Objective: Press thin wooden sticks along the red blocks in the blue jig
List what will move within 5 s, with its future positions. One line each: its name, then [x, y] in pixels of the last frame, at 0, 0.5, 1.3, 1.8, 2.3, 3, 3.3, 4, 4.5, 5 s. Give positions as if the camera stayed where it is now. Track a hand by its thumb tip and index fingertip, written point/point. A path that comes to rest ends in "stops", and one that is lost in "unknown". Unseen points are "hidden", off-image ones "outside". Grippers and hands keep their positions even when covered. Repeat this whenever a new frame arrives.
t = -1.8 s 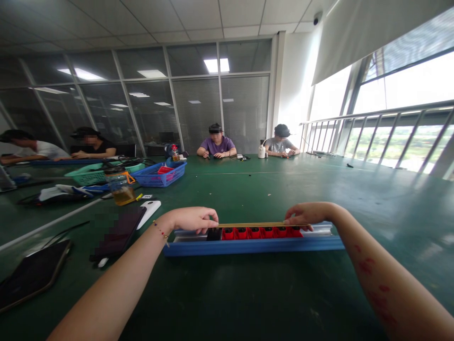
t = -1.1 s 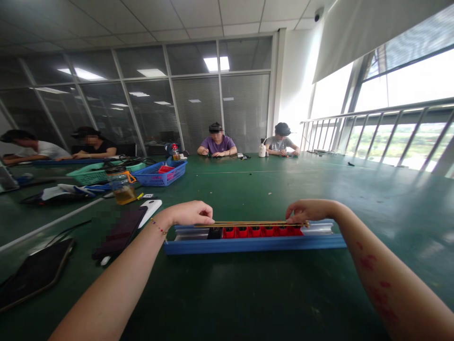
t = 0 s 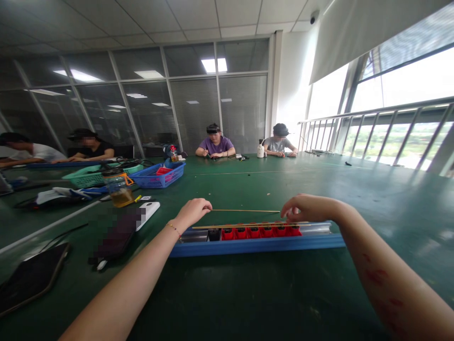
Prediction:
thin wooden stick: [245, 210] [244, 214] [244, 215] [244, 216] [245, 216] [246, 216] [245, 217] [244, 218] [245, 201] [245, 205]
thin wooden stick: [247, 224] [247, 225] [247, 215] [244, 217] [245, 217] [246, 216] [245, 217] [244, 218] [245, 202] [245, 206]
thin wooden stick: [248, 225] [248, 225] [248, 225] [248, 225] [248, 225] [251, 207] [245, 216] [244, 218] [245, 200] [245, 205]
left hand: [211, 210]/[212, 211] [209, 218]/[212, 218] [218, 214]/[212, 220] [214, 219]/[213, 220] [212, 218]/[213, 219] [212, 218]/[214, 219] [215, 218]/[214, 219] [207, 219]/[213, 220] [214, 207]/[214, 207] [213, 207]/[214, 209]
right hand: [290, 221]/[283, 220] [291, 221]/[286, 224] [286, 210]/[282, 212] [279, 216]/[267, 219] [280, 226]/[275, 223] [291, 206]/[289, 208] [277, 214]/[275, 216] [278, 218]/[271, 217] [279, 202]/[274, 201] [280, 205]/[279, 209]

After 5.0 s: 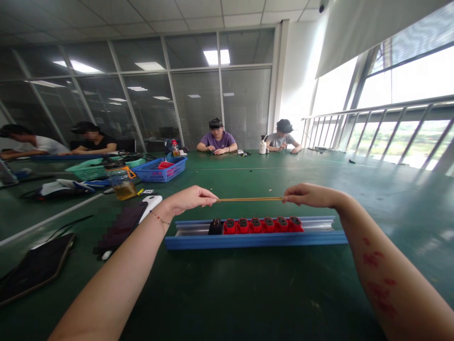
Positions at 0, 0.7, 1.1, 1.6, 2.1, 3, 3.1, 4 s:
thin wooden stick: [250, 199] [253, 216] [254, 217] [255, 218] [253, 218] [252, 188] [249, 192] [250, 209]
thin wooden stick: [250, 200] [253, 217] [254, 218] [255, 219] [255, 219] [255, 219] [255, 219] [259, 201]
thin wooden stick: [250, 199] [253, 217] [254, 218] stops
left hand: [218, 200]/[219, 202] [220, 217]/[215, 219] [222, 219]/[217, 219] [223, 222]/[219, 221] [218, 221]/[213, 222] [210, 188]/[207, 188] [212, 192]/[210, 193] [214, 211]/[218, 212]
right hand: [286, 200]/[284, 204] [288, 217]/[294, 217] [289, 217]/[286, 214] [289, 220]/[284, 217] [291, 218]/[287, 215] [296, 200]/[288, 188] [294, 207]/[287, 203] [302, 201]/[299, 202]

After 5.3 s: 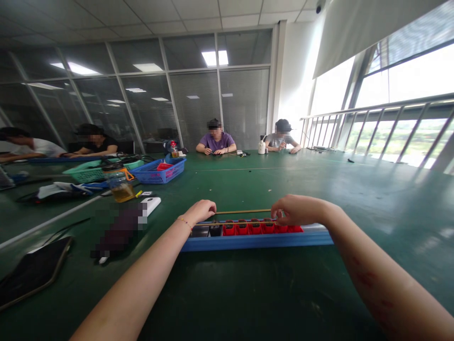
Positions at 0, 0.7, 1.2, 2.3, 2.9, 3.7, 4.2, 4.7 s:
thin wooden stick: [245, 211] [247, 211] [244, 212] [244, 198] [252, 210] [253, 214] [253, 217] [254, 218]
thin wooden stick: [245, 212] [247, 211] [244, 213] [244, 199] [252, 211] [253, 216] [253, 219] [254, 219]
thin wooden stick: [250, 223] [250, 207] [244, 213] [244, 199] [252, 213] [253, 217] [253, 220] [254, 221]
left hand: [215, 213]/[215, 214] [214, 212]/[215, 214] [217, 215]/[215, 213] [216, 203]/[217, 203] [216, 213]/[218, 211] [217, 214]/[216, 217] [217, 216]/[215, 220] [217, 221]/[215, 223]
right hand: [281, 222]/[275, 221] [289, 202]/[288, 206] [267, 213]/[263, 211] [275, 199]/[268, 201] [290, 214]/[286, 215] [291, 211]/[291, 213] [295, 216]/[295, 216] [296, 218]/[293, 218]

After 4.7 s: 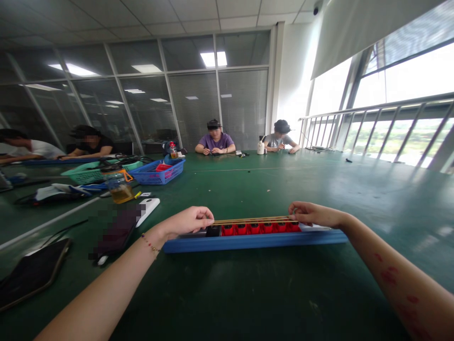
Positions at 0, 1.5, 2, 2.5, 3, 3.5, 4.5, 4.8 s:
thin wooden stick: [252, 218] [247, 215] [242, 203] [245, 188] [244, 208] [244, 212] stops
thin wooden stick: [252, 220] [247, 221] [247, 221] [247, 221] [247, 221] [243, 210] [242, 214] [243, 214]
left hand: [215, 221]/[213, 224] [214, 214]/[213, 216] [210, 194]/[207, 195] [208, 188]/[205, 188] [213, 210]/[213, 211] [211, 216]/[213, 216] stops
right hand: [293, 218]/[291, 218] [275, 221]/[270, 220] [282, 215]/[275, 217] [281, 214]/[271, 215] [278, 216]/[272, 220] [283, 202]/[281, 206] [271, 215]/[260, 216] [267, 214]/[265, 214]

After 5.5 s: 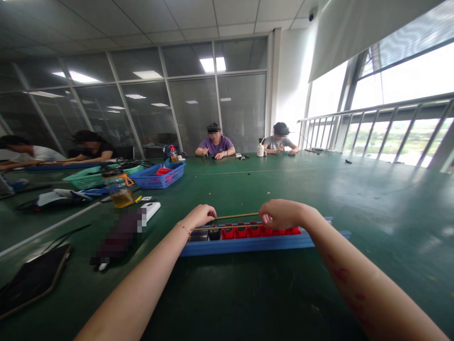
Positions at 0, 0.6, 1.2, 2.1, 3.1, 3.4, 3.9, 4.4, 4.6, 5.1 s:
thin wooden stick: [243, 215] [245, 215] [243, 215] [241, 214] [249, 185] [246, 193] [249, 198] [250, 217] [250, 221] [250, 223]
thin wooden stick: [243, 216] [245, 215] [243, 216] [241, 215] [249, 186] [246, 196] [249, 198] [250, 218] [250, 222] [250, 224]
thin wooden stick: [248, 225] [245, 210] [243, 216] [241, 213] [249, 184] [246, 191] [249, 197] [250, 219] [250, 223] [251, 226]
left hand: [215, 218]/[216, 219] [217, 216]/[215, 219] [221, 220]/[218, 220] [211, 217]/[213, 217] [213, 199]/[216, 204] [212, 202]/[214, 207] [216, 203]/[217, 210] [217, 224]/[221, 219] [219, 228]/[223, 222] [219, 230]/[223, 224]
right hand: [269, 223]/[267, 226] [278, 207]/[275, 206] [273, 217]/[260, 219] [267, 217]/[258, 212] [288, 168]/[280, 170] [275, 182]/[272, 187] [277, 209]/[271, 199] [291, 225]/[284, 218] [290, 227]/[280, 217] [289, 228]/[280, 222]

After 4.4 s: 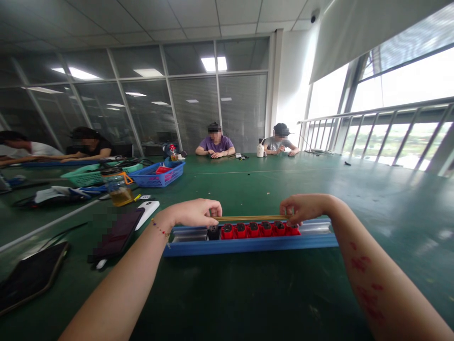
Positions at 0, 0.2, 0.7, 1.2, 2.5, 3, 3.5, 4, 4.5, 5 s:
thin wooden stick: [250, 218] [250, 221] [250, 223] [250, 223] [249, 220] [243, 200] [244, 212] stops
thin wooden stick: [250, 219] [250, 222] [250, 224] [250, 224] [248, 224] [248, 224] [248, 224] [248, 224] [249, 209] [245, 215]
left hand: [216, 224]/[220, 219] [219, 228]/[222, 223] [219, 230]/[223, 224] [216, 232]/[220, 224] [220, 221]/[219, 222] [212, 199]/[210, 201] [211, 216]/[214, 216] stops
right hand: [291, 226]/[284, 219] [290, 228]/[280, 218] [288, 229]/[279, 222] [288, 229]/[282, 223] [283, 225]/[279, 222] [279, 203]/[271, 187] [277, 222]/[269, 224] [276, 227]/[275, 226] [287, 211]/[290, 213] [286, 213]/[279, 213]

